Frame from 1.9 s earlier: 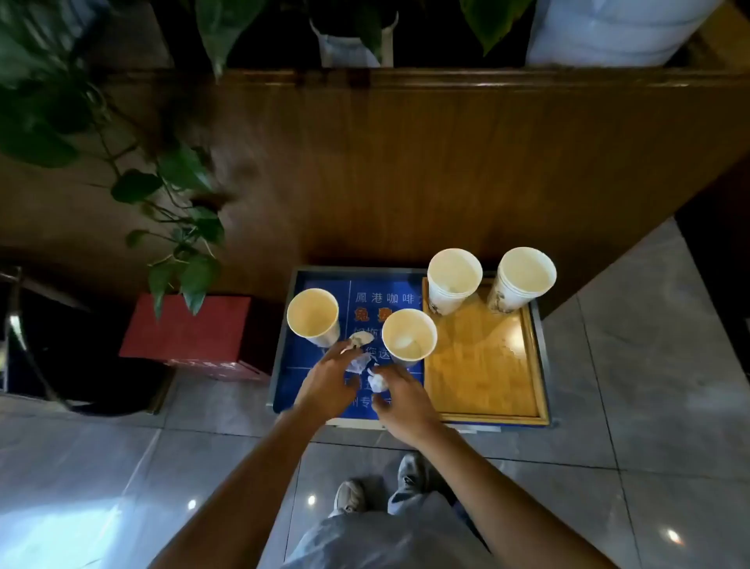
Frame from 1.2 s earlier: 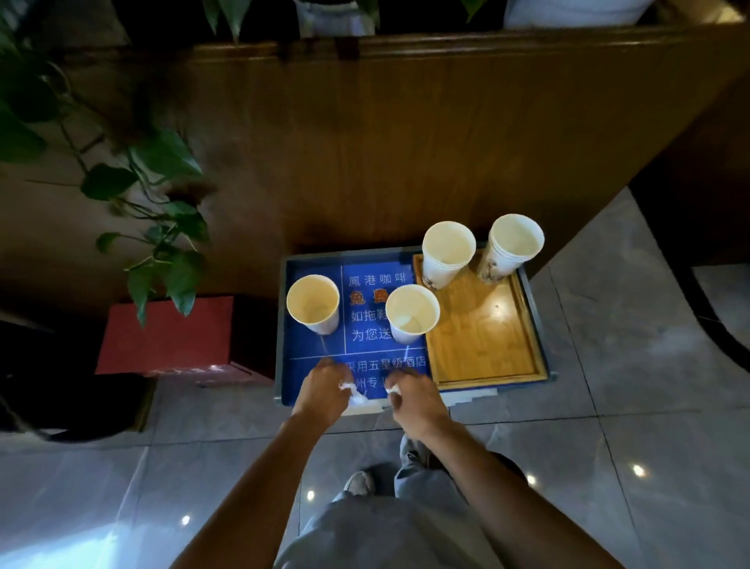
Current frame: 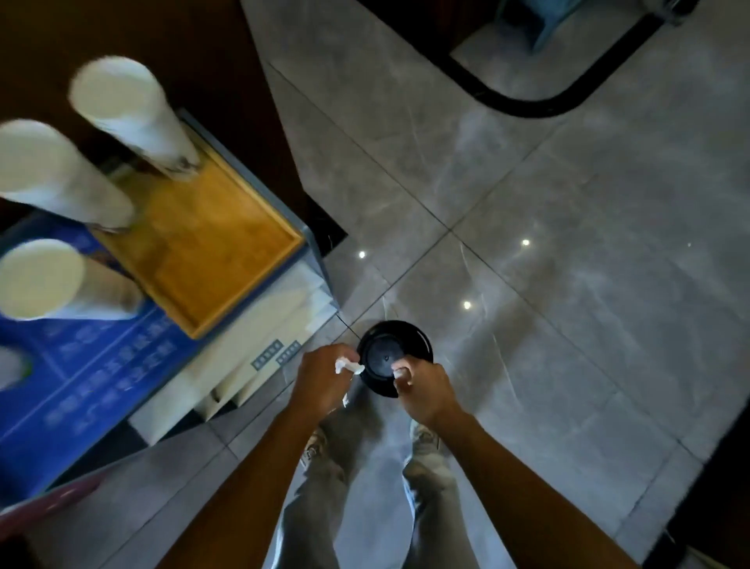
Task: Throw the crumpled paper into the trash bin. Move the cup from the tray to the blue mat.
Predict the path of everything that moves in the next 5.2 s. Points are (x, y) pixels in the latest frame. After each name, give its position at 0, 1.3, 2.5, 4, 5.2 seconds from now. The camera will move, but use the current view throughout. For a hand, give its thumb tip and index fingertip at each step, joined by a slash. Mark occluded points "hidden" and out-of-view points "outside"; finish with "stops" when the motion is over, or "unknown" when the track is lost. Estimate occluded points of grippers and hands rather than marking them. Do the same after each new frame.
crumpled paper pieces: (348, 366) (384, 355) hidden hidden hidden
left hand: (350, 371)/(354, 367) (385, 367)/(383, 363) (296, 489)/(296, 487) (162, 485)/(178, 479) (42, 162)/outside
right hand: (400, 377)/(396, 368) (393, 371)/(395, 368) (344, 473)/(364, 447) (271, 408)/(273, 397) (85, 124)/(34, 31)

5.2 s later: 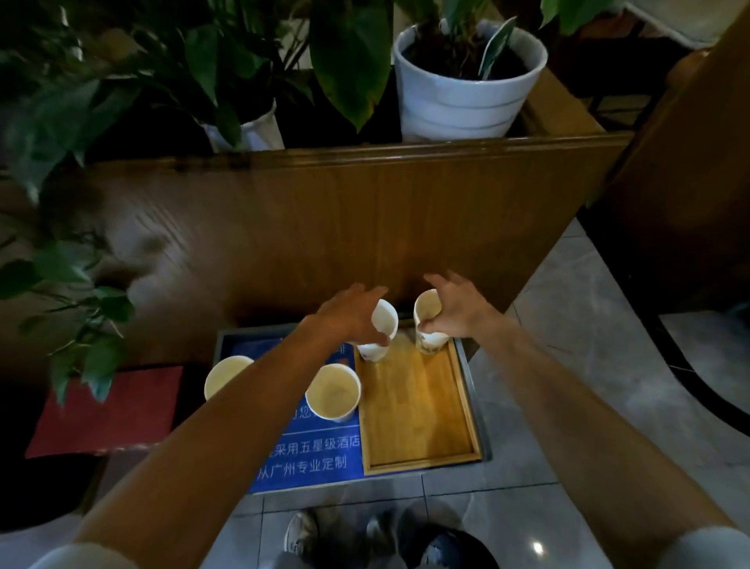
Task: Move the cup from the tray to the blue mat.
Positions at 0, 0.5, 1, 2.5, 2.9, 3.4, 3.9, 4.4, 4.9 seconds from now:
white paper cup: (377, 328) (383, 327) (374, 321) (213, 372) (227, 381) (243, 391) (260, 388) (247, 401) (249, 400)
white paper cup: (430, 320) (429, 318) (430, 311) (309, 377) (313, 386) (314, 393) (309, 397) (292, 399) (296, 398)
white paper cup: (227, 377) (227, 377) (227, 377) (227, 377) (227, 377) (246, 410) (262, 401) (250, 413) (253, 411)
white paper cup: (334, 392) (334, 392) (334, 392) (334, 392) (334, 392) (323, 413) (319, 413) (302, 410) (306, 407)
left hand: (389, 343)/(384, 287) (388, 356)/(391, 304) (380, 343)/(371, 291) (208, 411)/(211, 345) (222, 419)/(226, 358) (236, 434)/(244, 367) (248, 433)/(263, 367) (240, 445)/(245, 378) (242, 441)/(245, 375)
right hand: (420, 331)/(427, 272) (428, 348)/(424, 292) (427, 332)/(430, 281) (301, 411)/(306, 338) (301, 421)/(312, 351) (305, 432)/(314, 366) (297, 442)/(311, 365) (279, 441)/(291, 366) (283, 435)/(294, 363)

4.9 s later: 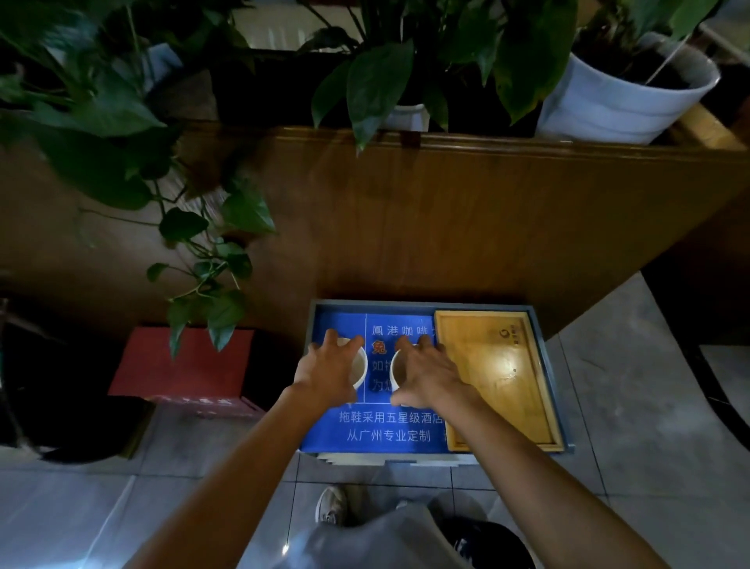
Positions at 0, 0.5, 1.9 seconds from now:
white paper cup: (356, 365) (343, 324) (338, 291)
white paper cup: (400, 370) (380, 322) (363, 291)
white paper cup: (357, 375) (345, 338) (340, 302)
white paper cup: (397, 380) (379, 340) (364, 310)
left hand: (357, 400)/(359, 341) (349, 354)/(349, 302) (345, 324)/(346, 268)
right hand: (392, 401)/(399, 336) (375, 352)/(380, 299) (359, 323)/(363, 263)

